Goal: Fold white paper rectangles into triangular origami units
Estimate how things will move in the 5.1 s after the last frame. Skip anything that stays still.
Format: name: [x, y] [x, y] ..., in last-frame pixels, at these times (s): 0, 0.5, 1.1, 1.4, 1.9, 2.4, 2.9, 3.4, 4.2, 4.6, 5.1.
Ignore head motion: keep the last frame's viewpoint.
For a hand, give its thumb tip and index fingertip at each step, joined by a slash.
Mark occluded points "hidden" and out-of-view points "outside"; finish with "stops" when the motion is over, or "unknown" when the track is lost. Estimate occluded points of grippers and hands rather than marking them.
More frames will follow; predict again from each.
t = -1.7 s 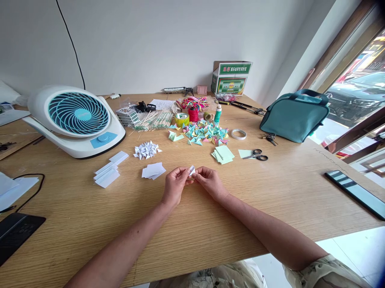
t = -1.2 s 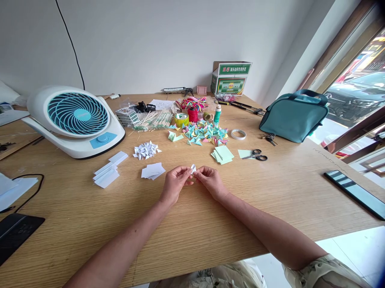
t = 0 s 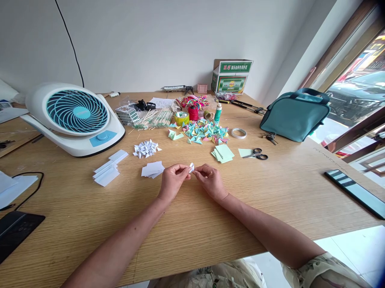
small white folded paper: [191, 168] [192, 170] [197, 170] [197, 170] [197, 171] [197, 172] [197, 174] [197, 173] [194, 169] stops
left hand: [192, 168]/[192, 171] [191, 165]/[192, 167] [195, 170]/[193, 168] [196, 168]/[196, 171] [195, 169]/[197, 172] [195, 171]/[197, 173] [196, 173]/[196, 175] [196, 173]/[197, 174] [195, 170]/[194, 172] [196, 172]/[193, 178] [196, 173]/[194, 179]
right hand: [194, 171]/[193, 172] [197, 170]/[198, 171] [199, 172]/[198, 170] [199, 170]/[198, 168] [199, 170]/[197, 168] [199, 171]/[196, 169] [199, 172]/[194, 170] [199, 171]/[195, 170] [196, 179]/[195, 173] [198, 172]/[199, 173] [198, 172]/[199, 173]

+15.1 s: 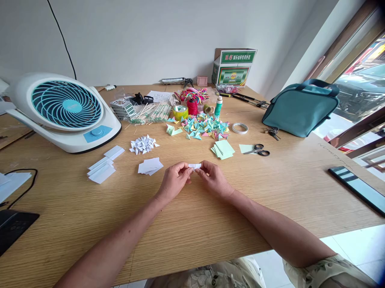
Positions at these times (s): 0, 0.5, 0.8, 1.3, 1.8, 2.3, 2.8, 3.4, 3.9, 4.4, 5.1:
small white folded paper: [195, 166] [196, 168] [195, 167] [192, 167] [192, 167] [192, 168] [192, 168] [195, 172] [195, 171] [191, 173] [192, 174]

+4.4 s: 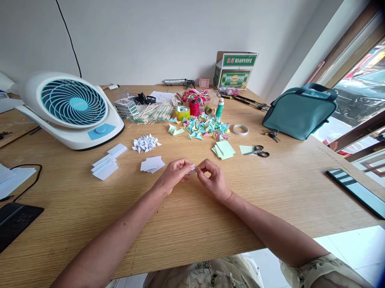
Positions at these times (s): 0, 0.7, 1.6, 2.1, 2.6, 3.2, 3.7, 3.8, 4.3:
right hand: [199, 170]/[199, 175] [197, 168]/[200, 174] [195, 168]/[196, 173] [196, 167]/[198, 173] [201, 163]/[202, 167] [198, 166]/[200, 168] [198, 169]/[200, 171] [199, 170]/[200, 173] [199, 173]/[193, 173]

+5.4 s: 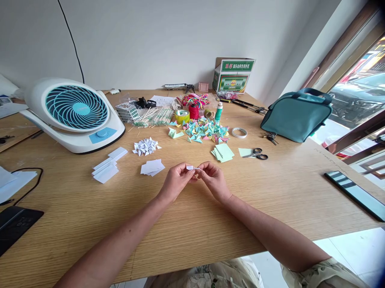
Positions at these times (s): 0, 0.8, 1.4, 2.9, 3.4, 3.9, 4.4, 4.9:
small white folded paper: [191, 168] [192, 167] [194, 167] [196, 173] stops

